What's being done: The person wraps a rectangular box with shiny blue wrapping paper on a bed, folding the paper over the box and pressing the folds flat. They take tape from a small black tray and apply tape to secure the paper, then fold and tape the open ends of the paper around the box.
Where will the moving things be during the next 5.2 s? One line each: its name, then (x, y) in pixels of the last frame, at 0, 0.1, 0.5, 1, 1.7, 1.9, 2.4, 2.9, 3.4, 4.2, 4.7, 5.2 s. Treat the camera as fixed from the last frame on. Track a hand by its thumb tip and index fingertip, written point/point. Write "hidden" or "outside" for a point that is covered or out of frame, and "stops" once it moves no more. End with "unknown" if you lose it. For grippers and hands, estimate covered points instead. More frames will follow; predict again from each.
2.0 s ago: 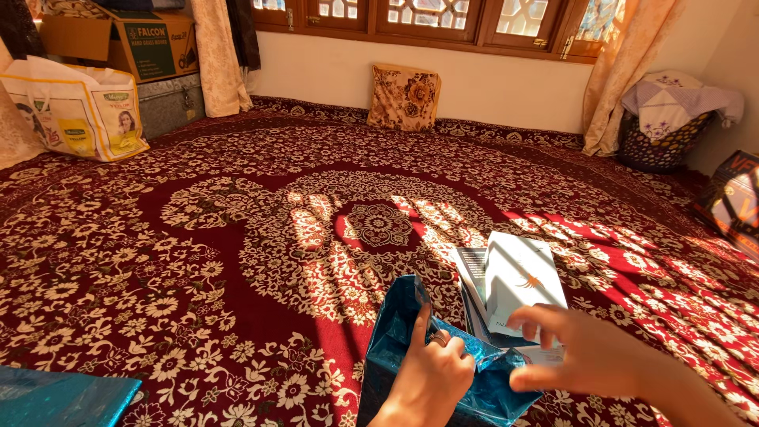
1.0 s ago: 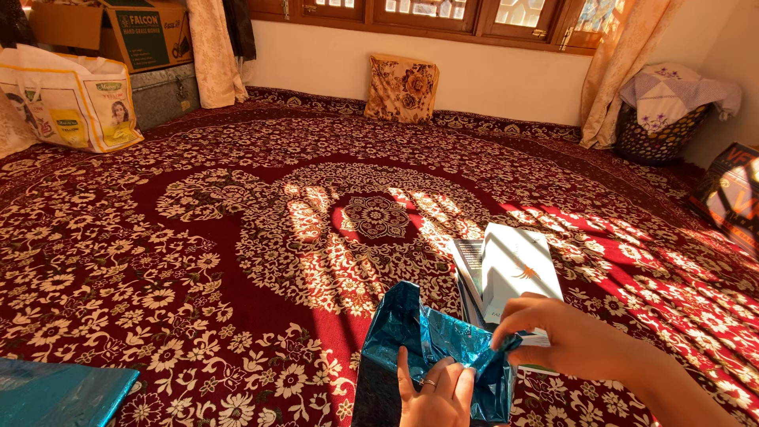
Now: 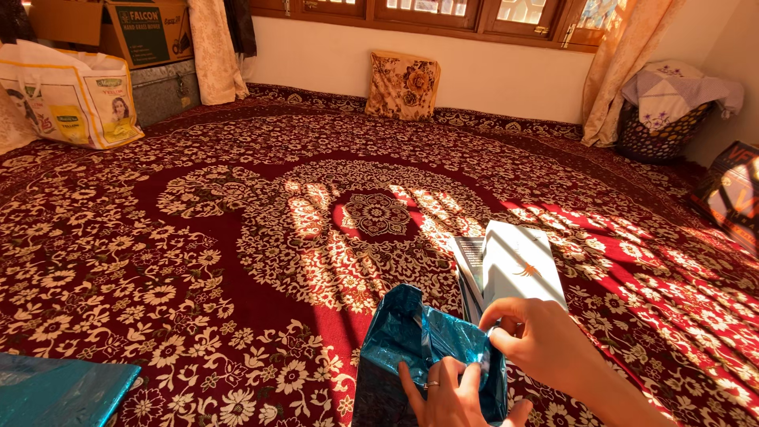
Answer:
left hand: (525, 404)/(477, 364) (516, 403)/(482, 361) (497, 399)/(489, 370) (504, 410)/(484, 373) (405, 318)/(386, 274) (402, 303)/(423, 291) (398, 266)/(407, 259) (465, 374)/(430, 381) (493, 419)/(477, 377) (514, 417)/(480, 348) (500, 399)/(464, 327) (499, 348)/(492, 319)
right hand: (492, 335)/(488, 328) (489, 334)/(485, 329) (528, 364)/(487, 338) (501, 365)/(490, 359) (514, 372)/(499, 362) (513, 375)/(501, 366) (507, 381)/(486, 370) (515, 389)/(503, 376) (509, 385)/(493, 382) (499, 356)/(497, 302) (501, 344)/(513, 299) (503, 335)/(508, 316)

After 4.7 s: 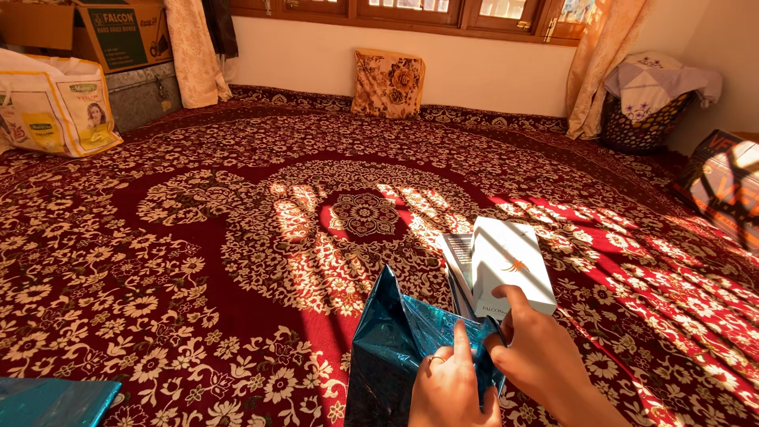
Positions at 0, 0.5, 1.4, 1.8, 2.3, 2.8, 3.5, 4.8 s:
left hand: (489, 396)/(452, 324) (487, 344)/(480, 315) (514, 345)/(494, 310) (509, 341)/(498, 316) (504, 342)/(499, 334) (508, 343)/(496, 316) (507, 348)/(496, 326) (488, 386)/(476, 365)
right hand: (488, 340)/(500, 294) (491, 330)/(495, 311) (516, 313)/(514, 318) (527, 336)/(501, 310) (525, 328)/(512, 322) (529, 318)/(517, 315) (519, 335)/(490, 325) (501, 360)/(492, 346)

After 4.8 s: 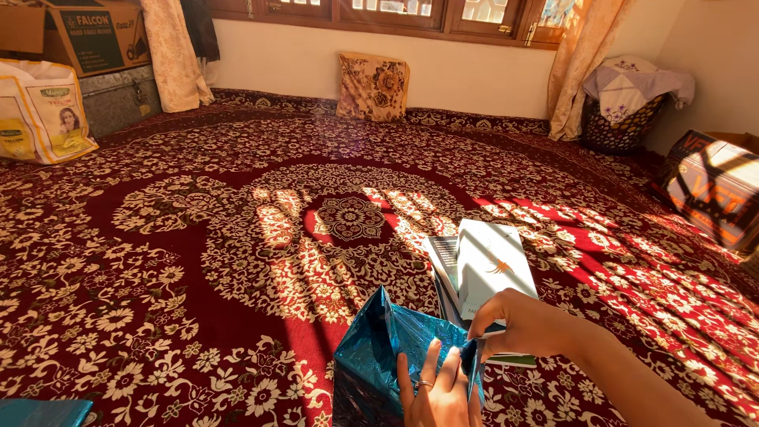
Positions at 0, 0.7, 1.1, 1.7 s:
left hand: (473, 390)/(461, 368) (479, 397)/(455, 373) (441, 408)/(435, 373) (420, 391)/(415, 384)
right hand: (485, 363)/(475, 349) (492, 385)/(470, 355) (481, 388)/(446, 334) (475, 380)/(462, 363)

